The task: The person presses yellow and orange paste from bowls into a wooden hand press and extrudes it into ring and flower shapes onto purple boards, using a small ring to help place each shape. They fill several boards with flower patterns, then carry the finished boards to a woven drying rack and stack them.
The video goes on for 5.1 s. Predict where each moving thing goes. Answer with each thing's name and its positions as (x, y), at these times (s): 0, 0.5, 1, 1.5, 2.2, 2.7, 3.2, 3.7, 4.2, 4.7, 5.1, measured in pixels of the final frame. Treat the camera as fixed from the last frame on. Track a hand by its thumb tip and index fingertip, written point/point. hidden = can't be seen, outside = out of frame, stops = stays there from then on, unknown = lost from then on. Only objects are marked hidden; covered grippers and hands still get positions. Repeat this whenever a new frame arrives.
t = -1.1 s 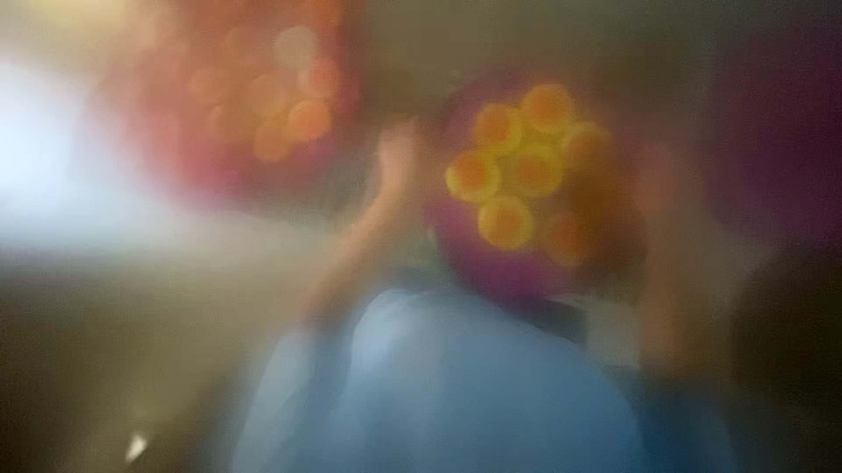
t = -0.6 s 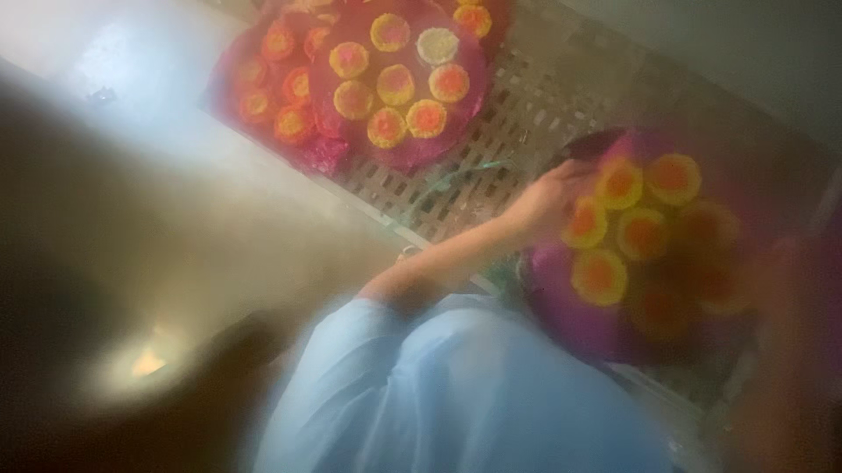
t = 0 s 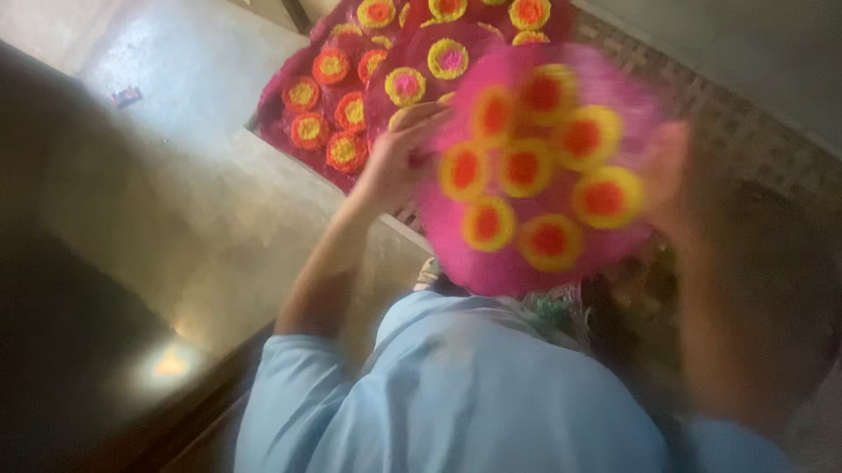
purple sheet with eight yellow flowers: (542, 168) (432, 184) stops
round woven bamboo tray: (730, 296) (730, 296) (778, 377) outside outside hidden hidden hidden hidden hidden hidden
purple sheet with orange flowers: hidden hidden hidden (704, 332) (704, 332) (704, 332) (704, 332) (704, 332) (704, 332) (723, 312) (661, 118)
yellow-orange plastic spool: hidden hidden hidden (738, 380) (738, 380) (788, 355) (664, 252) outside outside stops
green plastic spool: hidden hidden hidden (555, 325) (555, 325) (570, 335) (571, 287) hidden hidden hidden hidden
left hand: (439, 162)/(452, 115) (417, 165)/(421, 143) (548, 253)/(559, 252) (688, 331)/(721, 305) (567, 275)/(583, 246) (581, 369)/(608, 318) (584, 321)/(598, 256) (617, 306)/(622, 273) (585, 259)/(580, 251) (629, 252)/(667, 227) (578, 58)/(615, 19)
right hand: (653, 144)/(654, 142) (729, 220)/(762, 200) (803, 395)/(805, 399) outside outside (762, 352)/(831, 344) (646, 265)/(675, 229) (828, 440)/outside (836, 384)/outside outside (808, 97)/(810, 111)

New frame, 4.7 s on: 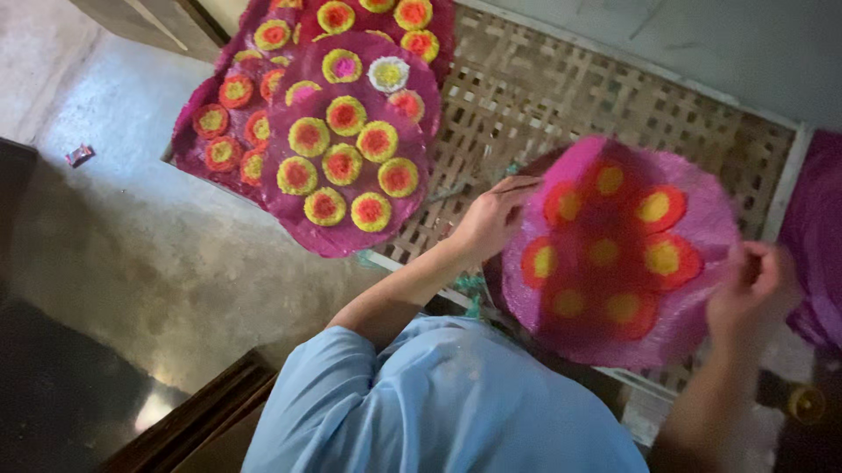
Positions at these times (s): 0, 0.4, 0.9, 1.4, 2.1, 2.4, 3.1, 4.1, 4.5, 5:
purple sheet with orange flowers: (612, 252) (520, 83) (465, 84) stops
round woven bamboo tray: (497, 269) (497, 269) (497, 269) (641, 311) outside hidden hidden outside outside hidden
pink-brown plastic spool: hidden hidden hidden hidden (639, 194) (639, 194) (667, 322) outside (821, 417) (839, 410)
left hand: (515, 211)/(540, 181) (421, 39)/outside (476, 206)/(477, 184) (473, 252)/(475, 224) (525, 250)/(531, 224) (481, 261)/(482, 227) (492, 296)/(500, 253) (525, 266)/(528, 226) (490, 241)/(489, 204) (498, 226)/(494, 203)
right hand: (735, 255)/(735, 261) (628, 40)/(636, 51) (690, 235)/(733, 224) (696, 317)/(703, 319) outside outside (651, 329)/(683, 291) (806, 404)/outside (783, 387)/outside (683, 300)/(698, 299)

